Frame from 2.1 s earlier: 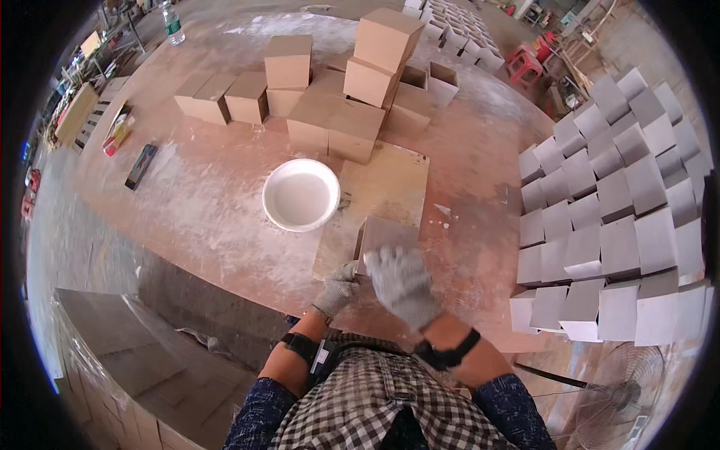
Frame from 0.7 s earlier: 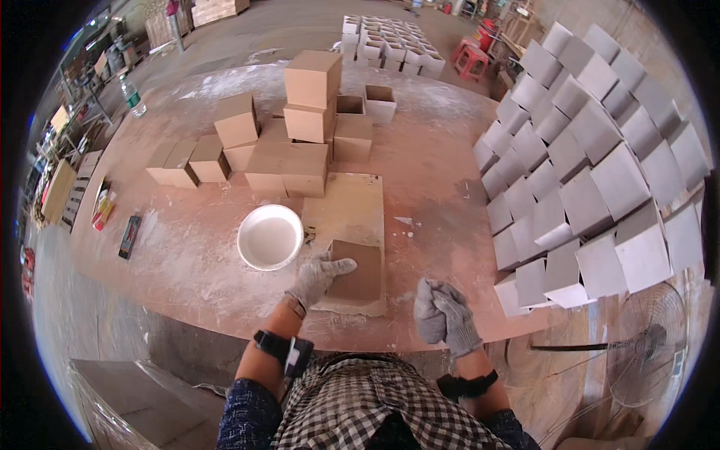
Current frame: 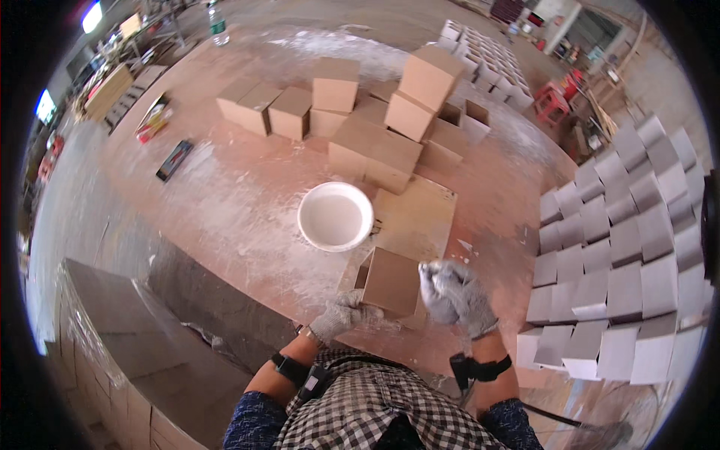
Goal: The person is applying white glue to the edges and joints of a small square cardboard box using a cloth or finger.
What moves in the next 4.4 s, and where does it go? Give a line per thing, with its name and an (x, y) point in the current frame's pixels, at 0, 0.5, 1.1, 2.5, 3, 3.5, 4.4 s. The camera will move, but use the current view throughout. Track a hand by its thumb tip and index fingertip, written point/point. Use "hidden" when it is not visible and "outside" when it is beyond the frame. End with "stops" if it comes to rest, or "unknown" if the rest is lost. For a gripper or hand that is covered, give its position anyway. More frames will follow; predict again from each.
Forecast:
small open square cardboard box: (389, 282) (293, 309) (319, 300) (418, 282) stops
gray glue-stained cloth wad: (434, 290) (354, 222) (373, 231) (445, 270) (448, 268) (421, 306) (448, 269)
left hand: (374, 318)/(379, 301) (297, 349)/(294, 341) (313, 339)/(313, 329) (407, 316)/(412, 302) (405, 315)/(412, 304) stops
right hand: (433, 277)/(427, 272) (356, 227)/(359, 224) (373, 232)/(376, 231) (447, 276)/(453, 273) (456, 275)/(458, 270) (426, 317)/(426, 308) (447, 284)/(448, 278)

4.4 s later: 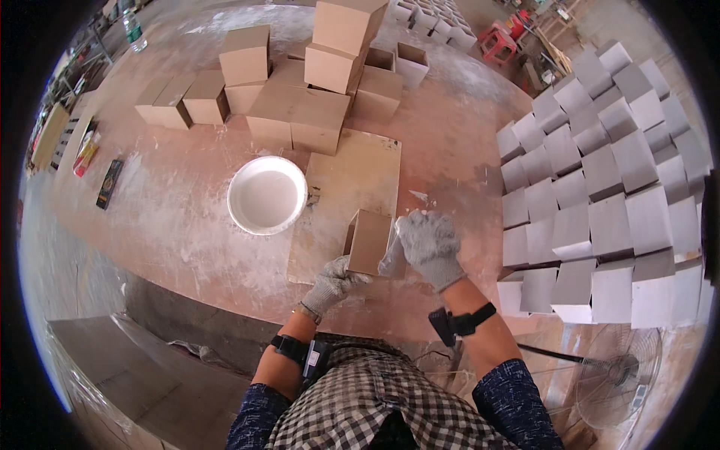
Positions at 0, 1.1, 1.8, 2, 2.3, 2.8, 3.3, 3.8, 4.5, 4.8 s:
gray glue-stained cloth wad: (402, 227) (362, 279) (352, 261) (376, 206) (366, 212) (373, 202) (403, 213) (406, 227) (395, 288) (419, 291)
right hand: (404, 244)/(404, 237) (375, 290)/(368, 280) (363, 258)/(363, 253) (378, 218)/(381, 215) (367, 223)/(369, 222) (375, 211)/(379, 207) (404, 220)/(406, 219) (406, 228)/(412, 229) (398, 299)/(401, 296) (405, 276)/(405, 269)

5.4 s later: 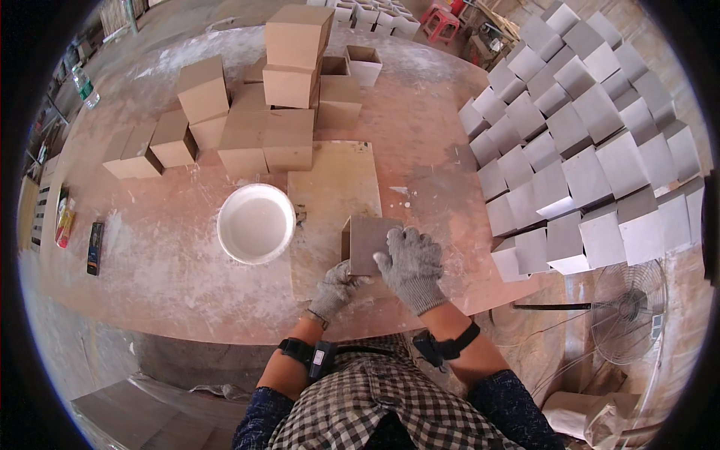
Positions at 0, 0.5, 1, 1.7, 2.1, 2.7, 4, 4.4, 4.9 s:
gray glue-stained cloth wad: (394, 238) (398, 237) (393, 214) (391, 256) (378, 290) (380, 210) (335, 267) (335, 226) (423, 300)
right hand: (389, 249)/(399, 239) (399, 235)/(405, 230) (391, 222)/(396, 223) (389, 262)/(384, 256) (386, 301)/(382, 294) (377, 214)/(375, 202) (338, 276)/(335, 262) (336, 239)/(338, 227) (445, 280)/(432, 271)

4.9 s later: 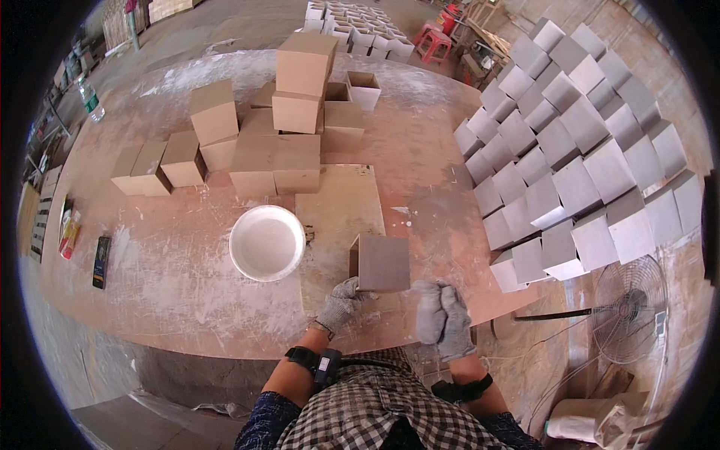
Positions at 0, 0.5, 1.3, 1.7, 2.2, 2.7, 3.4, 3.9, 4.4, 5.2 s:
small open square cardboard box: (380, 263) (365, 264) (365, 271) (365, 271) (365, 271) (363, 270) (362, 269) (362, 269) (361, 269) (315, 336)
gray glue-stained cloth wad: (428, 310) (433, 320) (393, 308) (403, 306) (403, 295) (386, 266) (382, 292) (387, 291) (392, 263) (347, 255)
left hand: (362, 300)/(372, 283) (361, 286)/(361, 277) (388, 312)/(386, 300) (400, 316)/(400, 286) (334, 300)/(316, 279) (370, 303)/(369, 291) (370, 300)/(371, 291) (371, 302)/(371, 291) (371, 299)/(370, 290) (328, 366)/(329, 359)
right hand: (447, 291)/(435, 283) (441, 308)/(433, 291) (392, 327)/(411, 287) (388, 331)/(412, 279) (411, 289)/(407, 287) (386, 256)/(400, 254) (376, 291)/(379, 286) (382, 290)/(391, 285) (387, 258)/(399, 253) (339, 253)/(340, 255)

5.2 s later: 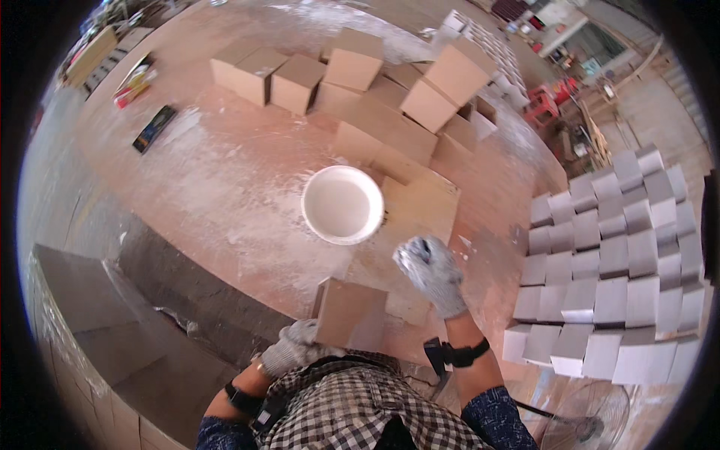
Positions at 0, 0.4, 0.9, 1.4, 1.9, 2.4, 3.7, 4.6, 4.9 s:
small open square cardboard box: (350, 315) (281, 323) (293, 318) (381, 295) (420, 277) (413, 276) (413, 276) (413, 278) (418, 271)
gray glue-stained cloth wad: (413, 256) (357, 213) (372, 221) (449, 281) (433, 306) (444, 281) (431, 252) (423, 248) (406, 308)
left hand: (335, 347)/(339, 341) (296, 363)/(298, 359) (302, 356)/(305, 354) (361, 338)/(368, 321) (399, 308)/(406, 296) stops
right hand: (408, 251)/(407, 253) (350, 209)/(358, 207) (368, 216)/(376, 212) (460, 281)/(454, 274) (435, 299)/(442, 302) (446, 270)/(454, 274) (431, 254)/(440, 264) (418, 245)/(431, 251) (404, 303)/(417, 307)

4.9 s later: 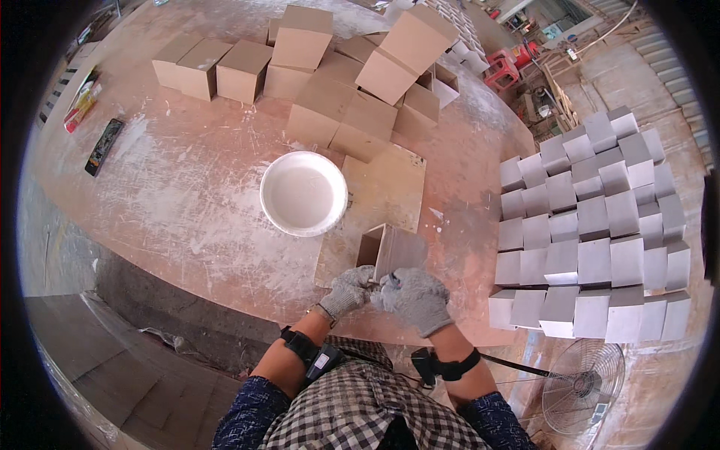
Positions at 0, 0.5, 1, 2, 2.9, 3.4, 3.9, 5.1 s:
small open square cardboard box: (393, 252) (386, 259) (387, 260) (388, 260) (384, 259) (382, 258) (375, 254) (385, 250)
gray glue-stained cloth wad: (386, 292) (398, 238) (392, 219) (413, 232) (414, 233) (417, 310) (401, 244) (405, 293)
left hand: (382, 293)/(386, 280) (384, 294)/(388, 279) (381, 293)/(383, 278) (377, 293)/(383, 280) (376, 291)/(378, 280) (373, 291)/(372, 280) (370, 284)/(370, 271) (378, 295)/(377, 272)
right hand: (382, 288)/(397, 289) (395, 231)/(407, 232) (390, 215)/(400, 217) (417, 228)/(423, 235) (419, 226)/(426, 232) (421, 304)/(427, 309) (407, 242)/(411, 238) (401, 295)/(412, 297)

